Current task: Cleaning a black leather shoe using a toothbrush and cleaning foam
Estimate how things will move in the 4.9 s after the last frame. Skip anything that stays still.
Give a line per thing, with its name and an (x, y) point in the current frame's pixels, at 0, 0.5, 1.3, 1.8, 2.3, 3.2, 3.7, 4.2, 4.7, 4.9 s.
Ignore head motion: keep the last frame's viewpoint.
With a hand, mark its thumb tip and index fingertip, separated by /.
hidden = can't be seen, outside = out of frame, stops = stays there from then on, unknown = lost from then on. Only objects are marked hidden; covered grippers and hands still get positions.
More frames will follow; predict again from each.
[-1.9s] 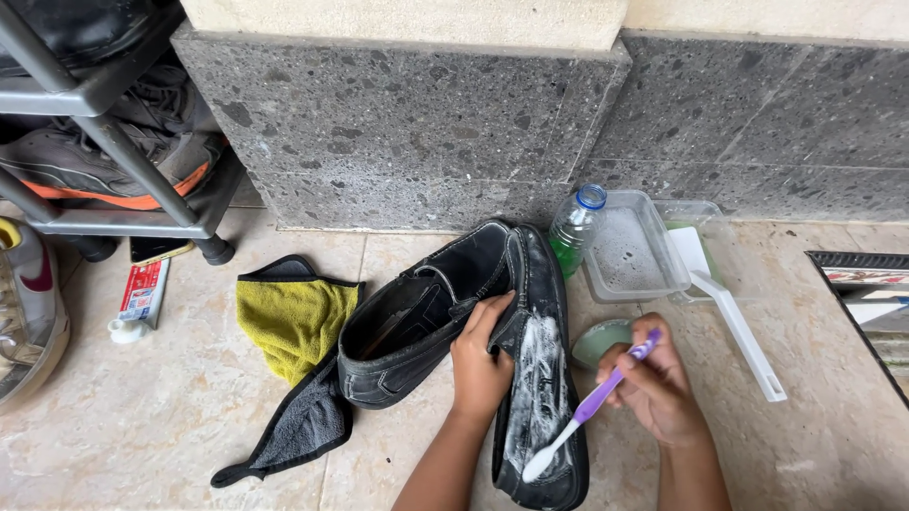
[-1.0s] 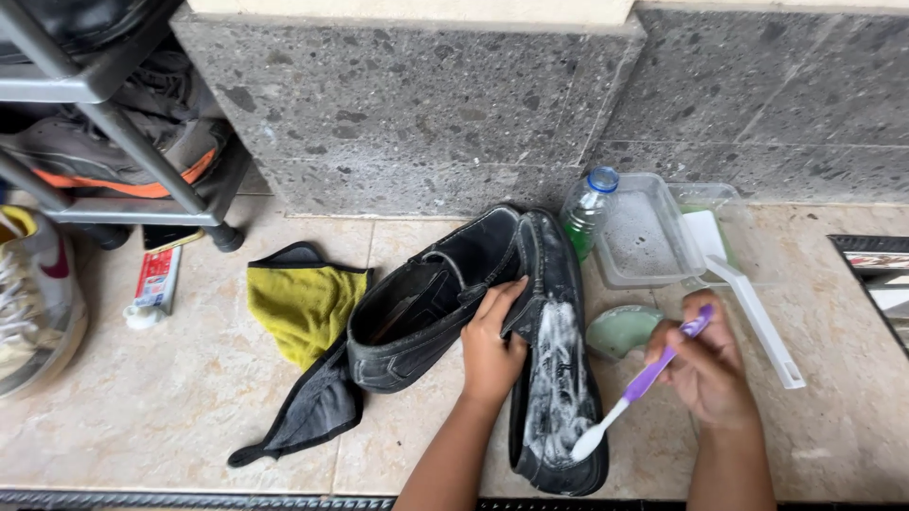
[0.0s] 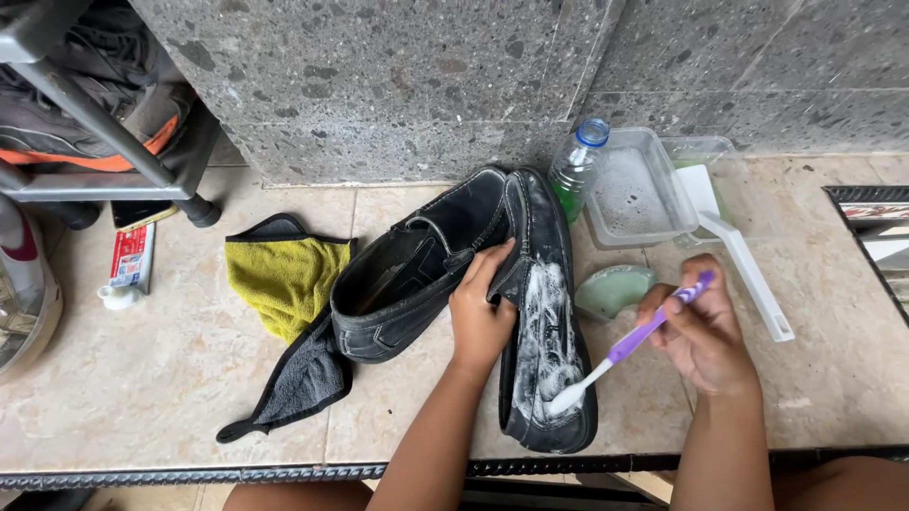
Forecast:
purple and white toothbrush: (631, 342) (640, 337) (632, 318) (713, 290) (703, 303) (681, 281) (647, 211) (650, 242) (627, 238) (628, 235)
left hand: (498, 303)/(515, 244) (508, 286)/(521, 250) (512, 284)/(523, 250) (498, 307)/(518, 246) (497, 306)/(517, 245) (499, 304)/(515, 243) (509, 290)/(519, 242) (511, 288)/(521, 243) (502, 299)/(518, 245) (503, 300)/(518, 245)
right hand: (666, 308)/(685, 284) (681, 291)/(698, 275) (672, 276)/(692, 262) (755, 280)/(798, 284) (744, 294)/(778, 304) (722, 278)/(741, 268) (700, 203)/(705, 202) (708, 230)/(713, 237) (676, 231)/(693, 236) (678, 230)/(694, 235)

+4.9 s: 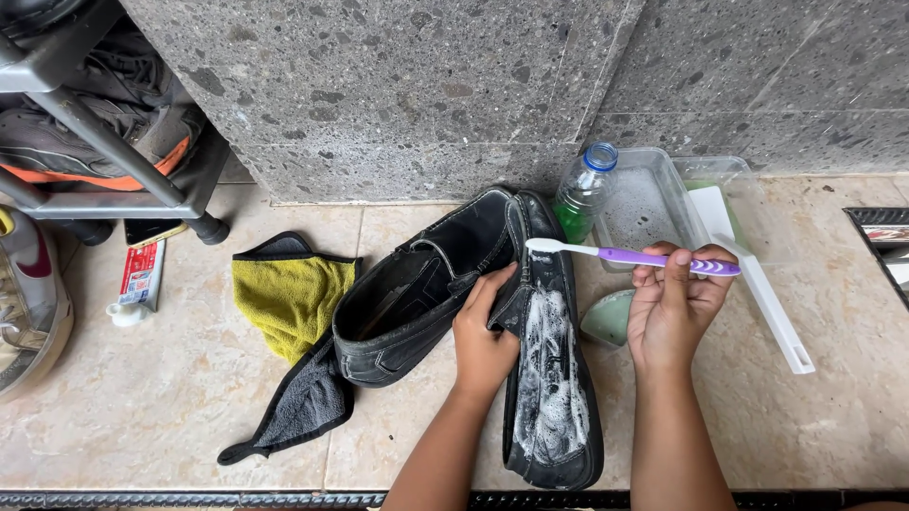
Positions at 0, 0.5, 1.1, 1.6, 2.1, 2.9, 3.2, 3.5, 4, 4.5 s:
purple and white toothbrush: (631, 257) (648, 261) (650, 254) (638, 274) (622, 272) (623, 264) (626, 268) (631, 266) (653, 268) (713, 256)
right hand: (682, 254)/(700, 259) (703, 252)/(719, 261) (706, 253)/(722, 259) (701, 251)/(707, 261) (678, 247)/(685, 258) (683, 249)/(688, 256) (687, 253)/(684, 258) (691, 253)/(690, 256) (717, 258)/(714, 259) (747, 258)/(757, 264)

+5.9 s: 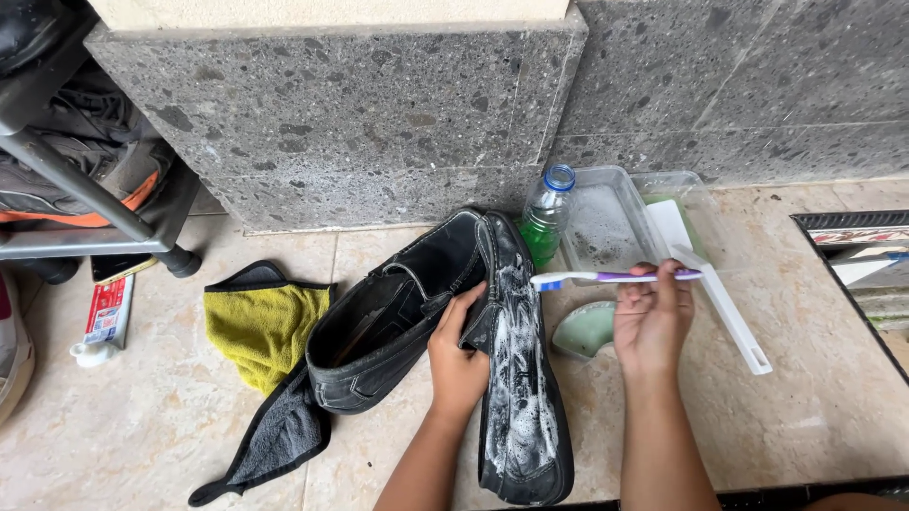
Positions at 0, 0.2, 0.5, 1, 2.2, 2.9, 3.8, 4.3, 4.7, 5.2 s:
purple and white toothbrush: (615, 277) (593, 279) (590, 275) (587, 273) (591, 268) (589, 274) (593, 272) (597, 281) (593, 294) (591, 293)
right hand: (668, 264)/(666, 269) (645, 265)/(643, 267) (642, 265)/(642, 269) (640, 264)/(641, 269) (642, 264)/(647, 266) (642, 268)/(646, 268) (649, 268)/(650, 268) (632, 267)/(651, 269) (628, 267)/(645, 270) (630, 264)/(641, 271)

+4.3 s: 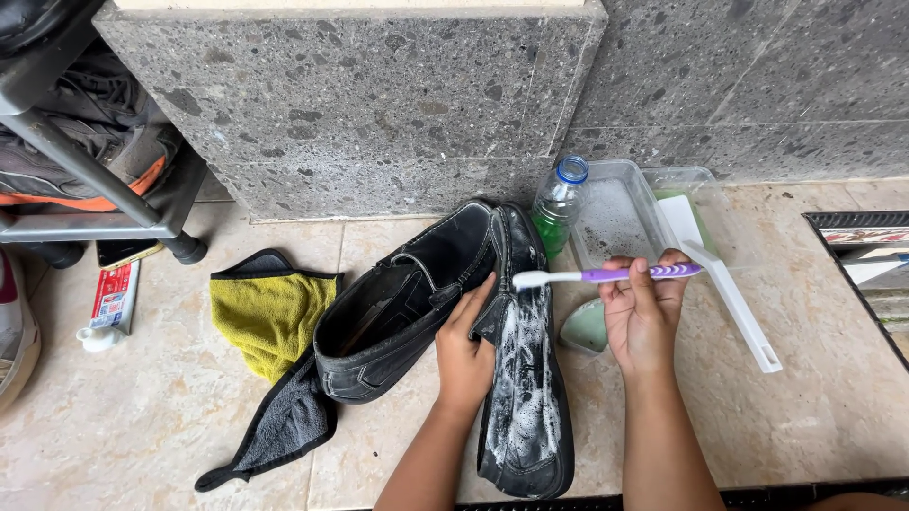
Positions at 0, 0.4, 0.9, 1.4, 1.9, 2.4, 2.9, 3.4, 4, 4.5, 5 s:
purple and white toothbrush: (606, 275) (602, 288) (600, 287) (596, 283) (596, 284) (594, 296) (589, 299) (575, 306) (580, 299) (588, 319) (603, 291)
right hand: (643, 261)/(661, 263) (639, 261)/(656, 265) (641, 258)/(651, 265) (635, 261)/(649, 265) (634, 260)/(646, 262) (629, 263)/(639, 265) (624, 265)/(633, 264) (609, 267)/(618, 265) (617, 268)/(627, 269) (613, 269)/(622, 270) (645, 262)/(653, 265)

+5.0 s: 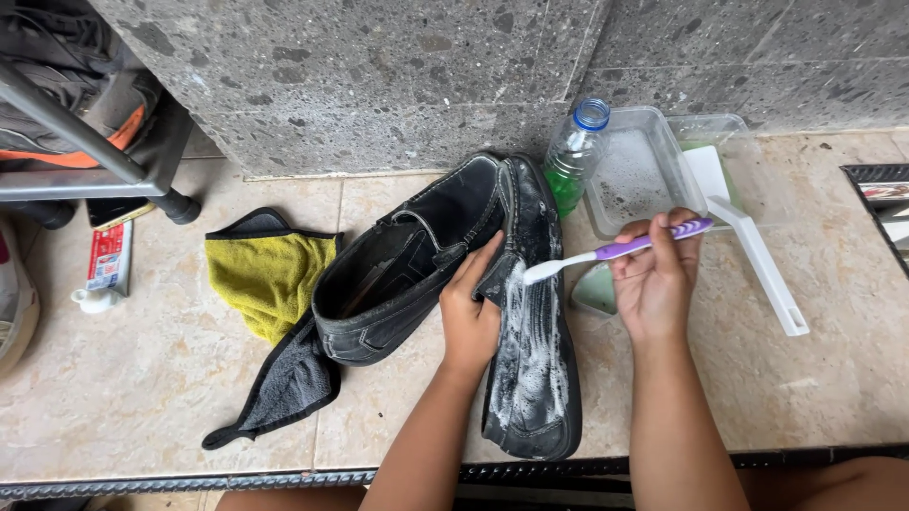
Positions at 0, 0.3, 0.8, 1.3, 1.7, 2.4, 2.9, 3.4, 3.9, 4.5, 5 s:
purple and white toothbrush: (616, 251) (587, 277) (599, 263) (596, 271) (610, 251) (407, 431) (398, 435) (429, 407) (422, 424) (429, 419) (453, 366)
black leather loafer with foam: (531, 308) (531, 307) (530, 309) (528, 309) (527, 302) (512, 285) (512, 287) (514, 282) (515, 283) (517, 278) (511, 276)
left hand: (499, 268)/(502, 230) (502, 270)/(502, 232) (502, 271)/(502, 235) (503, 269)/(503, 232) (482, 281)/(499, 226) (485, 269)/(493, 243) (480, 270)/(494, 243) (481, 268)/(492, 247) (482, 273)/(493, 250) (478, 273)/(488, 250) (501, 270)/(489, 270)
right hand: (664, 219)/(673, 222) (621, 234)/(636, 230) (631, 231)/(651, 225) (622, 230)/(638, 224) (656, 217)/(666, 219) outside/(445, 506) outside outside/(462, 487) outside/(465, 508) outside/(474, 500) (467, 432)/(492, 443)

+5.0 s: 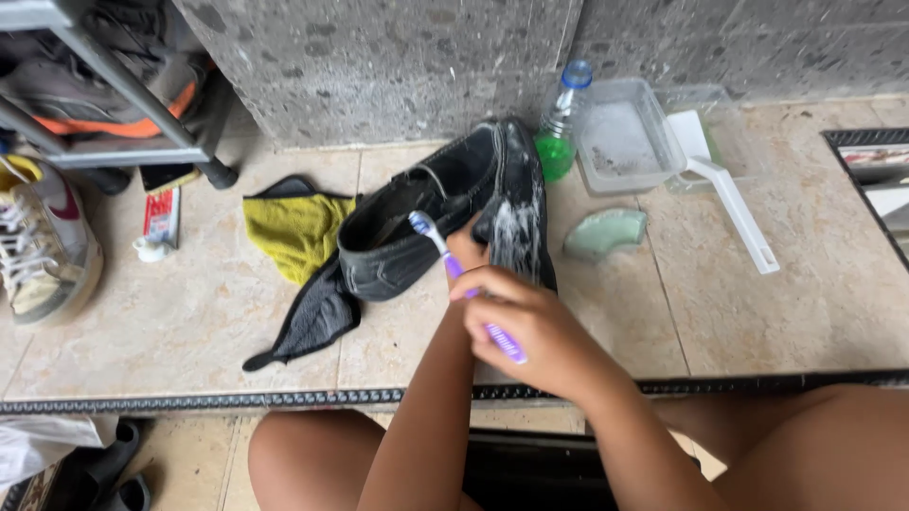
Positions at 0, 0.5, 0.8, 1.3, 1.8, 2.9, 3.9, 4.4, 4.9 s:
purple and white toothbrush: (464, 285) (607, 212) (602, 227) (590, 249) (595, 253) (606, 225) (606, 268) (597, 269) (586, 270)
black leather loafer with foam: (517, 234) (532, 252) (531, 250) (526, 249) (525, 249) (541, 256) stops
left hand: (507, 228)/(497, 230) (483, 242)/(499, 183) (483, 236)/(495, 187) (482, 224)/(493, 185) (480, 236)/(493, 186) (492, 251)/(509, 189) (510, 259)/(506, 189) stops
right hand: (476, 342)/(497, 345) (639, 197)/(662, 186) (632, 205)/(650, 206) (616, 214)/(628, 214) (618, 216)/(637, 215) (643, 205)/(656, 212) (625, 219)/(635, 218) (615, 230)/(627, 223) (597, 226)/(616, 220)

